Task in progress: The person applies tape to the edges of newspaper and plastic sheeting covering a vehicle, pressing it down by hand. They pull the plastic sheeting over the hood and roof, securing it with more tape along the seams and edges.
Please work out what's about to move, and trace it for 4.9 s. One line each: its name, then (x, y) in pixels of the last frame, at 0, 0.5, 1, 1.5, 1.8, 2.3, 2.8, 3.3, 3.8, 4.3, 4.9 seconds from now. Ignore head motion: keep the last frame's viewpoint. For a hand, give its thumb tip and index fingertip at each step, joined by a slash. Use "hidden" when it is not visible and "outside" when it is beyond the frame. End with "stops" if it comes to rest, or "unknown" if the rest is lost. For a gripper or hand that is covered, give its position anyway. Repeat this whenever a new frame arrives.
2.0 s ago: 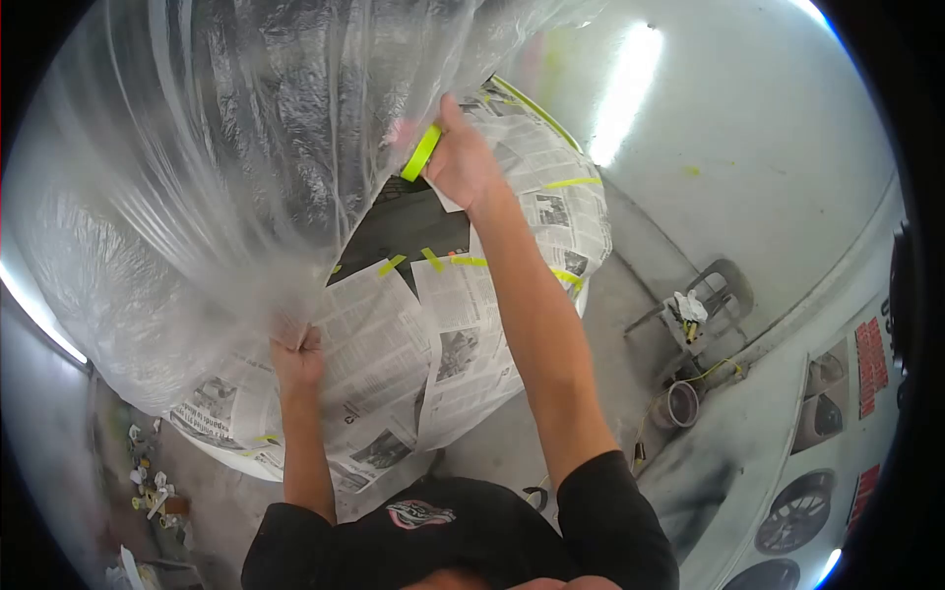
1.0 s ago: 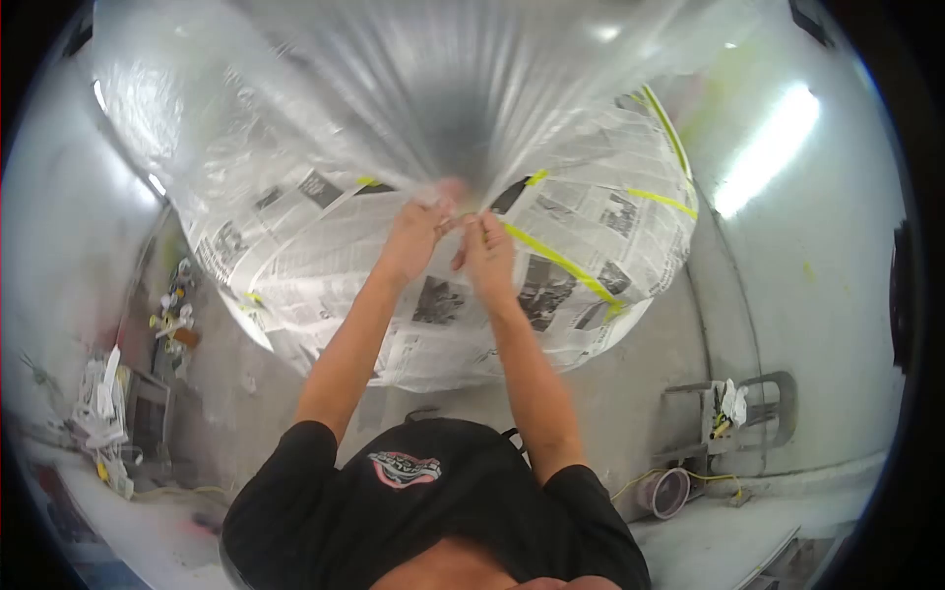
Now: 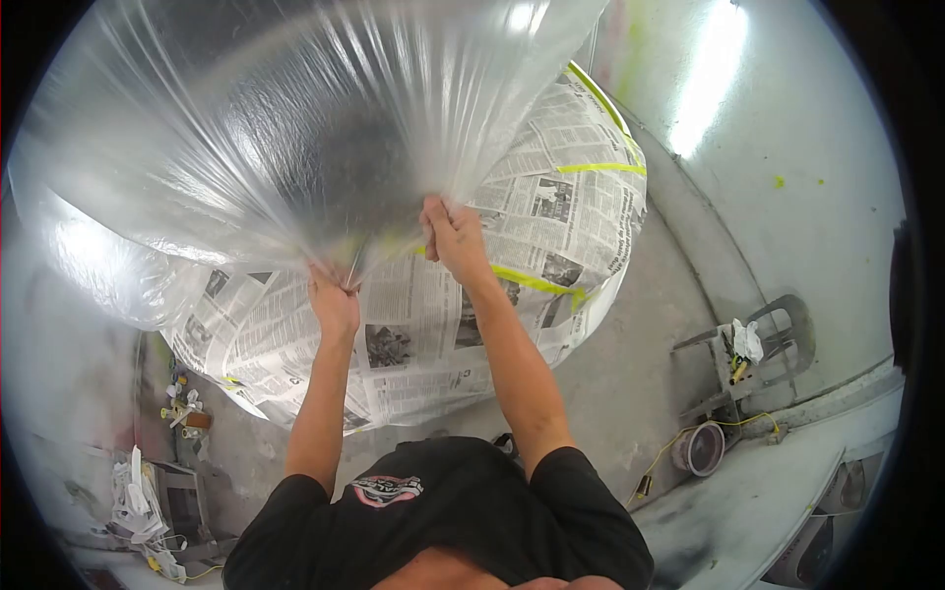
roll of yellow-green masking tape: (428, 240) (508, 304) (644, 445) (696, 406) (715, 335) (722, 245) (719, 192) (690, 134) (640, 85) (588, 41) outside
translucent plastic sheeting: (303, 133) (240, 142) (168, 71) (168, 71) (168, 71) (168, 71) (168, 71) (168, 71) (168, 71) outside outside
left hand: (318, 261)/(326, 246) (303, 176)/(315, 166) (459, 181)/(476, 180) (670, 210)/(669, 212) (683, 177)/(680, 180) (670, 110)/(669, 110) (647, 46)/(644, 47) (630, 30)/(623, 23) outside outside outside
right hand: (430, 199)/(426, 225) (510, 273)/(499, 269) (656, 417)/(652, 416) (708, 392)/(701, 387) (723, 322)/(717, 318) (722, 230)/(717, 233) (714, 178)/(711, 185) (683, 126)/(682, 131) (633, 79)/(632, 84) (585, 41)/(582, 44) outside

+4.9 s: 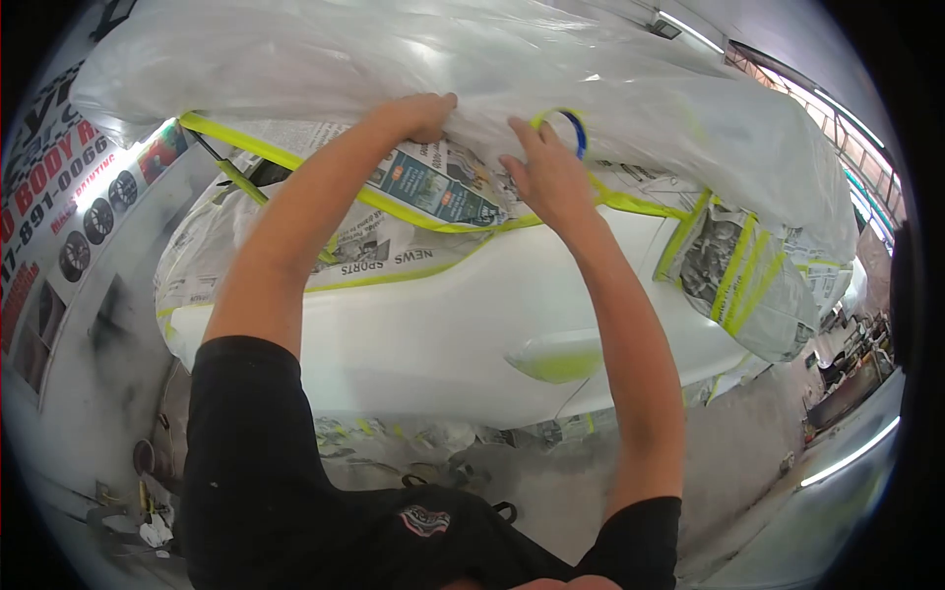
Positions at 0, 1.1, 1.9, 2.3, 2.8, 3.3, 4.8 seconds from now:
roll of yellow-green masking tape: (560, 136) (530, 126) (528, 128) (514, 141) (572, 113) (543, 135) (528, 115)
translucent plastic sheeting: (472, 71) (450, 71) (496, 90) (491, 89) (501, 98) (523, 95) (508, 81)
left hand: (439, 138)/(448, 107) (429, 138)/(407, 126) (475, 156)/(473, 153) (451, 141)/(457, 140) (461, 152)/(457, 152) (469, 139)/(459, 135) (484, 152)/(482, 121)
right hand: (507, 160)/(515, 124) (506, 139)/(506, 137) (495, 146)/(492, 135) (489, 159)/(488, 155) (548, 111)/(539, 105) (518, 147)/(520, 115) (500, 136)/(499, 125)

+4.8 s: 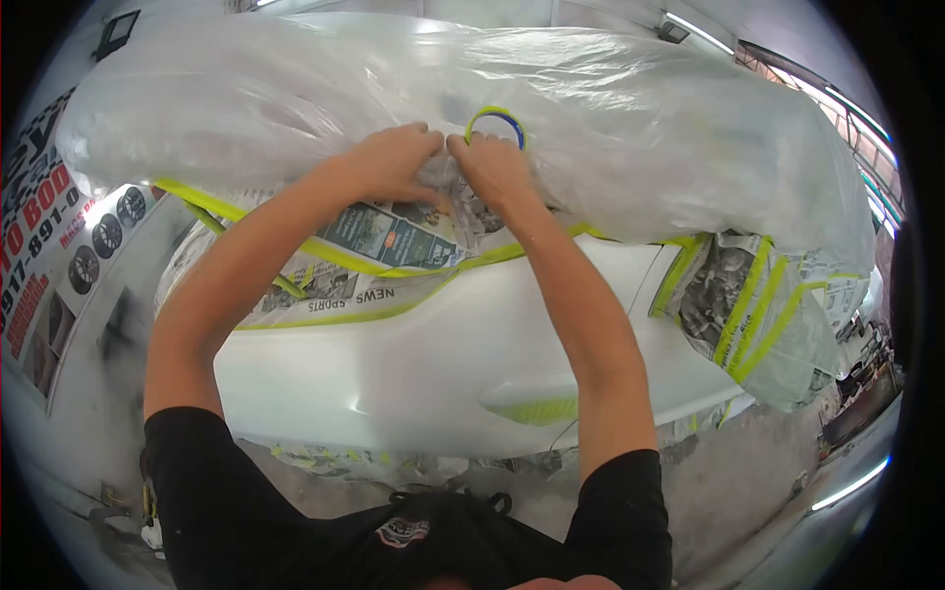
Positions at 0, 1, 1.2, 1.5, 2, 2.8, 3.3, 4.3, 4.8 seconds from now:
roll of yellow-green masking tape: (495, 133) (484, 162) (488, 165) (508, 149) (493, 218) (475, 208) (464, 218) (540, 279) (524, 288)
translucent plastic sheeting: (465, 96) (458, 108) (466, 109) (463, 107) (468, 110) (466, 112) (475, 129) (546, 172) (540, 168)
left hand: (436, 182)/(434, 146) (433, 179)/(434, 172) (437, 188)/(440, 181) (438, 188)/(439, 182) (448, 175)/(449, 164) (434, 147)/(427, 155) (425, 165)/(422, 159) (458, 209)/(426, 185) (483, 230)/(439, 192)
right hand: (464, 159)/(462, 147) (462, 188)/(460, 184) (466, 189)/(464, 186) (477, 184)/(462, 145) (495, 252)/(508, 190) (470, 206)/(470, 166) (461, 216)/(457, 220) (535, 266)/(526, 266) (518, 286)/(519, 288)

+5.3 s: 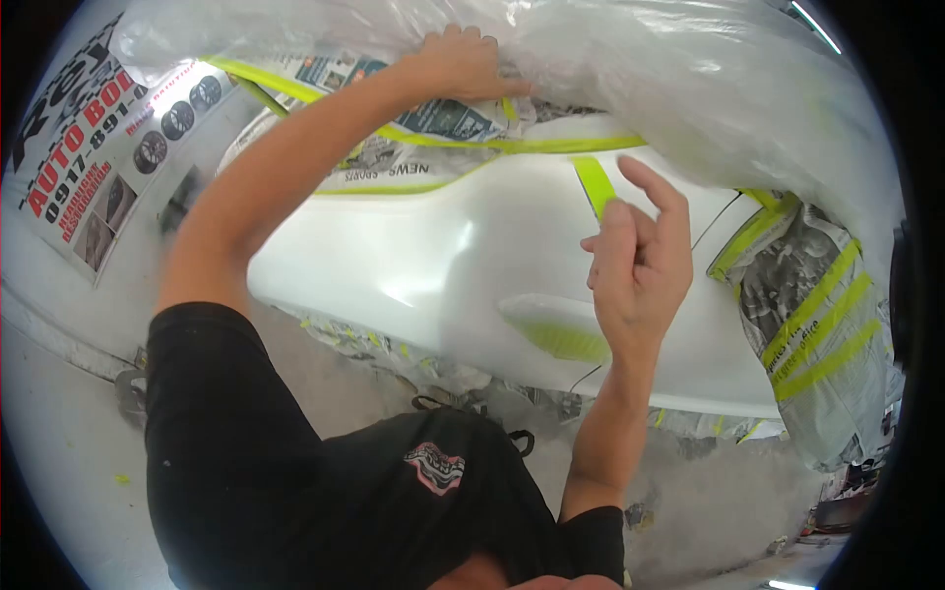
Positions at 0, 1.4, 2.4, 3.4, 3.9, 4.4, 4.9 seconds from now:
roll of yellow-green masking tape: (601, 196) (498, 219) (341, 306) (865, 346) (835, 122) hidden (788, 69)
translucent plastic sheeting: (576, 52) (543, 27) (543, 27) (643, 57) (674, 27) (664, 25) (629, 24)
left hand: (517, 87)/(484, 55) (471, 51)/(465, 41) (477, 152)/(463, 53) (689, 148)/(757, 82) (721, 70)/(741, 59) (737, 99)/(739, 55) (714, 63)/(697, 39)
right hand: (619, 207)/(625, 169) (498, 226)/(490, 203) (318, 355)/(312, 344) (881, 337)/(886, 315) (776, 149)/(788, 102) (801, 89)/(802, 76) (758, 78)/(758, 66)

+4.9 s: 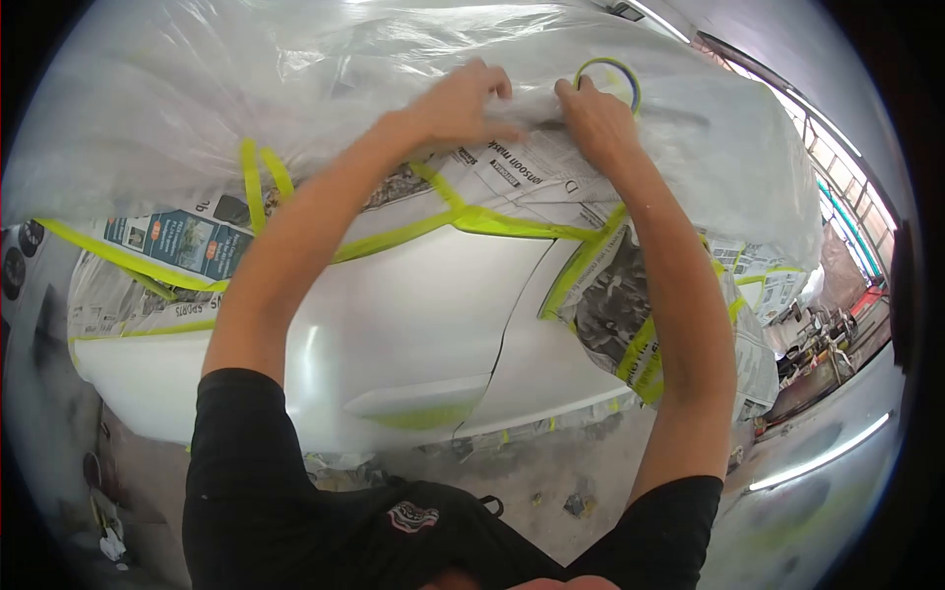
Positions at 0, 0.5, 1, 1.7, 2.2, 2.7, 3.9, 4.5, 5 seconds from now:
roll of yellow-green masking tape: (607, 88) (580, 82) (576, 78) (550, 79) (631, 94) (621, 43) (497, 93) (479, 119) (560, 178)
translucent plastic sheeting: (428, 81) (419, 105) (391, 87) (405, 71) (452, 82) (428, 79) (388, 73) (391, 81) (399, 125)
left hand: (516, 113)/(497, 90) (425, 150)/(399, 144) (403, 163)/(391, 146) (460, 118)/(445, 76) (490, 130)/(493, 118) (497, 137)/(480, 140) (457, 74)/(491, 90) (470, 98)/(477, 100) (493, 108)/(474, 94)
right hand: (570, 109)/(570, 96) (551, 103)/(544, 88) (544, 91)/(540, 83) (526, 103)/(518, 96) (587, 129)/(588, 105) (545, 57)/(565, 63) (466, 138)/(490, 148) (467, 142)/(474, 140) (559, 187)/(557, 186)

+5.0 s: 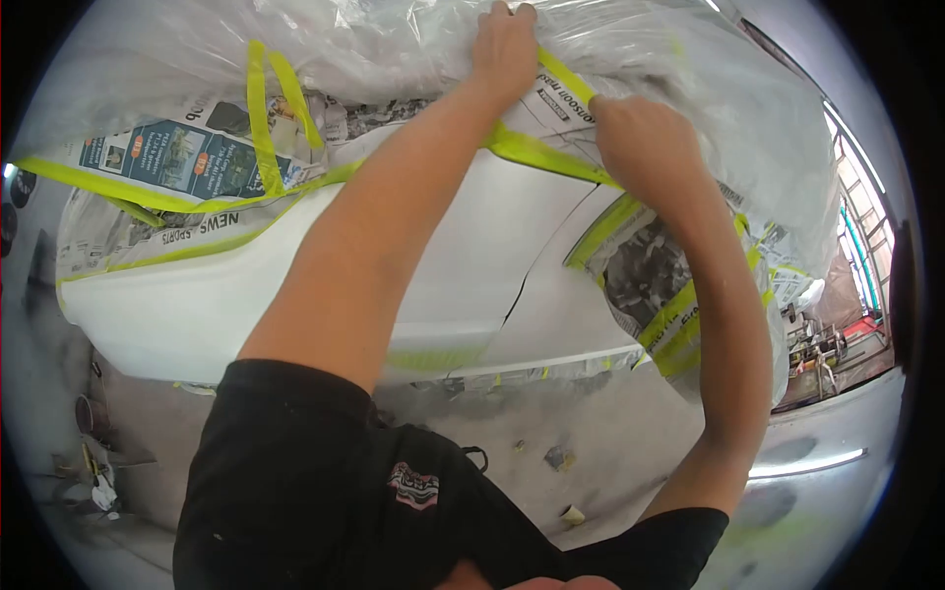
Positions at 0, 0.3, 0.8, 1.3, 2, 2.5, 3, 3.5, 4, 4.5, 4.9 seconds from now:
roll of yellow-green masking tape: (617, 121) (636, 141) (664, 175) (682, 189) (663, 186) (567, 58) (548, 41) (585, 83) (613, 123) (635, 158) (630, 167)
translucent plastic sheeting: (436, 37) (440, 51) (460, 54) stops
left hand: (543, 37)/(521, 19) (572, 76)/(531, 71) (610, 100)/(532, 67) (637, 153)/(553, 41) outside outside/(542, 9) (509, 3)/(505, 17) (459, 46)/(452, 43) (518, 85)/(459, 78) (539, 133)/(458, 70) (561, 134)/(489, 13)
right hand: (616, 129)/(612, 129) (609, 112)/(603, 112) (656, 192)/(647, 172) (648, 201)/(645, 175) (648, 207)/(662, 169) (574, 82)/(573, 36) (541, 37)/(548, 6) (561, 143)/(561, 147) (559, 138)/(560, 141) (608, 184)/(598, 149) (592, 185)/(588, 137)

